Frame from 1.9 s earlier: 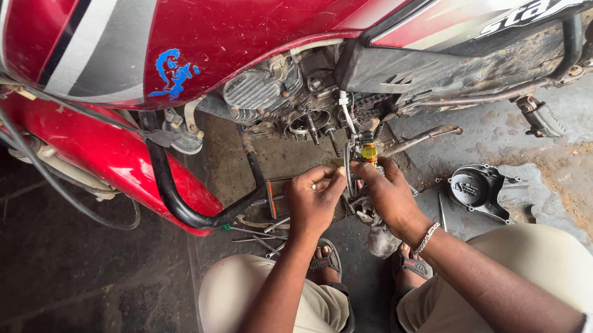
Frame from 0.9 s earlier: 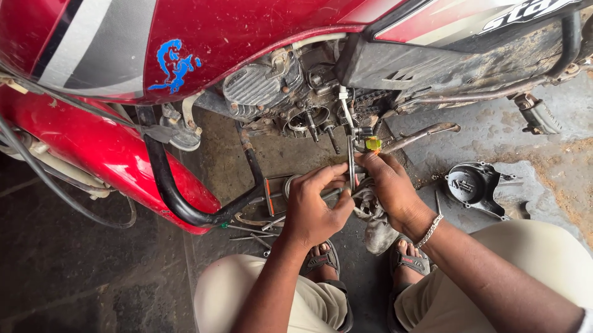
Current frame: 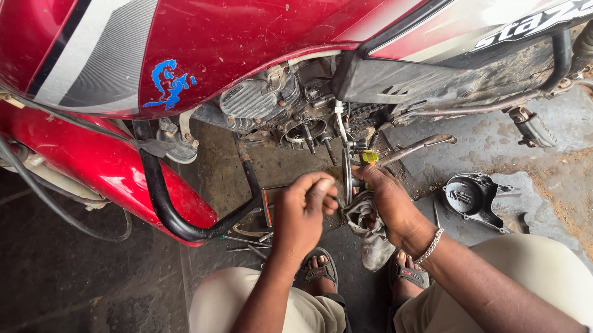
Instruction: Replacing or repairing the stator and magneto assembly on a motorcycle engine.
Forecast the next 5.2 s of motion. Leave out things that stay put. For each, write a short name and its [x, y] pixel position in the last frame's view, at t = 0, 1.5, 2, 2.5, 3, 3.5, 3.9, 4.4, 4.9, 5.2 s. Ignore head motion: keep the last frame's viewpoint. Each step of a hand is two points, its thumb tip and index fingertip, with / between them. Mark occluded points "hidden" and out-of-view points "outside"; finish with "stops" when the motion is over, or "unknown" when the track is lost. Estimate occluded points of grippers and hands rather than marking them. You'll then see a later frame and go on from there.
round metal stator plate with coils: [353, 177] [349, 186] [347, 198] [340, 195] [338, 191] [348, 183] [349, 188] stops
dirty grey rag: [370, 235] [377, 251] hidden hidden hidden [376, 252] [375, 254] [373, 252] stops
left hand: [327, 188]/[331, 182] [330, 181]/[328, 179] [327, 180]/[328, 183] [314, 186]/[319, 181] [316, 183]/[319, 179] [329, 179]/[329, 175] [328, 182]/[329, 180] [328, 179]/[331, 176] [334, 186]/[334, 175] [335, 189]/[334, 174]
right hand: [361, 168]/[352, 176] [348, 191]/[369, 173] [351, 215]/[353, 195] [348, 202]/[364, 185] [342, 200]/[358, 184] [349, 194]/[368, 170] [350, 198]/[367, 174] [348, 197]/[365, 172] [351, 194]/[365, 171] [352, 192]/[365, 171]

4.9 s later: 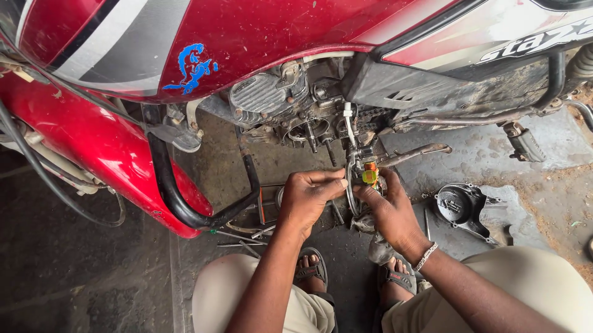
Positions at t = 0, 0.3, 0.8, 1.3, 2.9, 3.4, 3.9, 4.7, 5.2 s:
round metal stator plate with coils: [359, 185] [359, 184] [358, 183] [356, 185] [352, 186] hidden hidden [347, 183] [357, 190]
dirty grey rag: [378, 248] [376, 246] [375, 243] [376, 243] [375, 244] hidden hidden [360, 235] [406, 211]
left hand: [343, 182]/[343, 171] [345, 184]/[343, 170] [342, 177]/[343, 171] [338, 171]/[337, 174] [335, 186]/[327, 182] [274, 170]/[278, 166] [281, 162]/[279, 160] [324, 158]/[343, 166] [319, 163]/[339, 165]
right hand: [359, 190]/[372, 170] [360, 188]/[372, 170] [360, 188]/[373, 168] [353, 190]/[374, 167] [352, 192]/[372, 171] [324, 194]/[304, 181] unknown

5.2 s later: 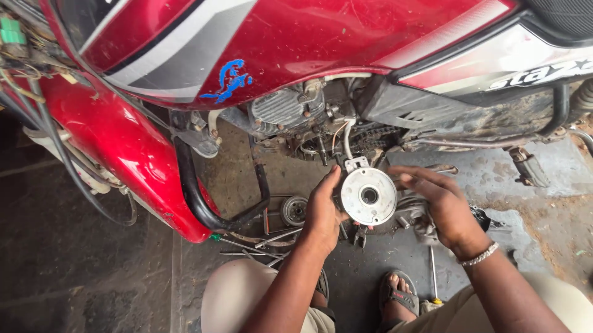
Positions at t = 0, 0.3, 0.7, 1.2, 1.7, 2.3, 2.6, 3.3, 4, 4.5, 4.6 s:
round metal stator plate with coils: [369, 196] [371, 201] [351, 205] [327, 194] [340, 198] [342, 198] [346, 198] [345, 191] [348, 191] [342, 194] [339, 191]
dirty grey rag: [416, 218] [394, 241] [386, 235] [387, 232] [389, 212] [375, 245] [411, 225] [386, 216] [376, 222] [389, 212] [387, 210]
left hand: [333, 170]/[352, 172] [335, 177]/[349, 176] [331, 178]/[347, 180] [326, 174]/[323, 176] [345, 182]/[327, 172] [339, 186]/[330, 176] [339, 183]/[338, 179] [325, 172]/[339, 176] [320, 179]/[345, 178] [315, 182]/[338, 180] [313, 181]/[336, 179]
right hand: [406, 183]/[393, 174] [390, 184]/[376, 175] [370, 195]/[362, 182] [384, 178]/[373, 174] [387, 172]/[377, 163] [357, 231]/[354, 228] [388, 192]/[385, 191] [368, 218]/[369, 212] [355, 223]/[351, 211] [365, 222]/[362, 209] [361, 218]/[362, 204]

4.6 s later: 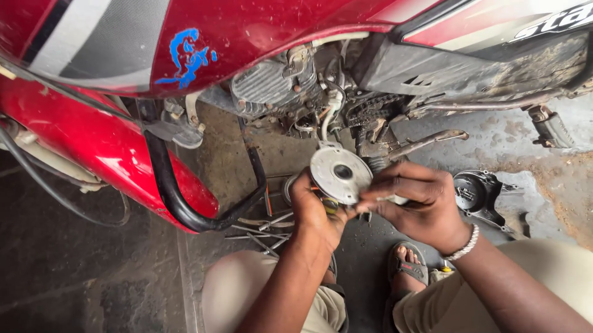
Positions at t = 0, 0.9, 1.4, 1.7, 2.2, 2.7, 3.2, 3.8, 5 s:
round metal stator plate with coils: [340, 176] [338, 175] [353, 182] [346, 180] [354, 184] [356, 189] [351, 175] [360, 193] [361, 186]
dirty grey rag: [394, 199] [410, 198] [379, 225] [388, 208] [386, 225] [389, 205] [328, 223] [395, 209] [388, 177]
left hand: [311, 167]/[336, 163] [316, 164]/[348, 161] [321, 168]/[341, 159] [315, 167]/[333, 158] [328, 166]/[345, 157] [331, 166]/[348, 156] [342, 172]/[350, 161] [336, 174]/[345, 155] [341, 159]/[352, 150]
right hand: [365, 209]/[365, 194] [398, 160]/[397, 142] [384, 163]/[375, 169] [375, 176]/[374, 175] [377, 176]/[377, 172] [370, 163]/[371, 155] [361, 208]/[356, 205] [382, 156]/[370, 150] [376, 161]/[372, 157]

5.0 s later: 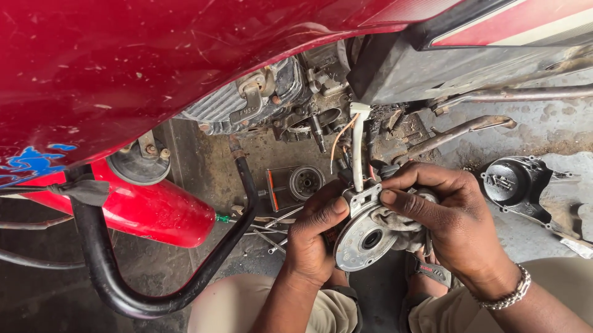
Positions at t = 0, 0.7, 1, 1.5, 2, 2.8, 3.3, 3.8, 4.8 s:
round metal stator plate with coils: [366, 237] [367, 238] [365, 238] [362, 237] [360, 228] [365, 241] [370, 241] [370, 243] [363, 249]
dirty grey rag: [404, 227] [407, 228] [402, 226] [402, 230] [399, 240] [399, 262] [402, 261] [410, 268] [418, 256]
left hand: [338, 202]/[356, 181] [332, 197]/[367, 176] [332, 189]/[356, 178] [331, 189]/[348, 185] [326, 193]/[340, 179] [351, 212]/[346, 197] [359, 230]/[345, 188] [351, 230]/[333, 200] [343, 214]/[356, 210]
right hand: [387, 202]/[381, 194] [389, 202]/[383, 192] [388, 199]/[381, 192] [390, 198]/[381, 188] [389, 195]/[372, 180] [388, 218]/[370, 192] [395, 201]/[379, 190] [398, 198]/[391, 194] [403, 208]/[389, 204]

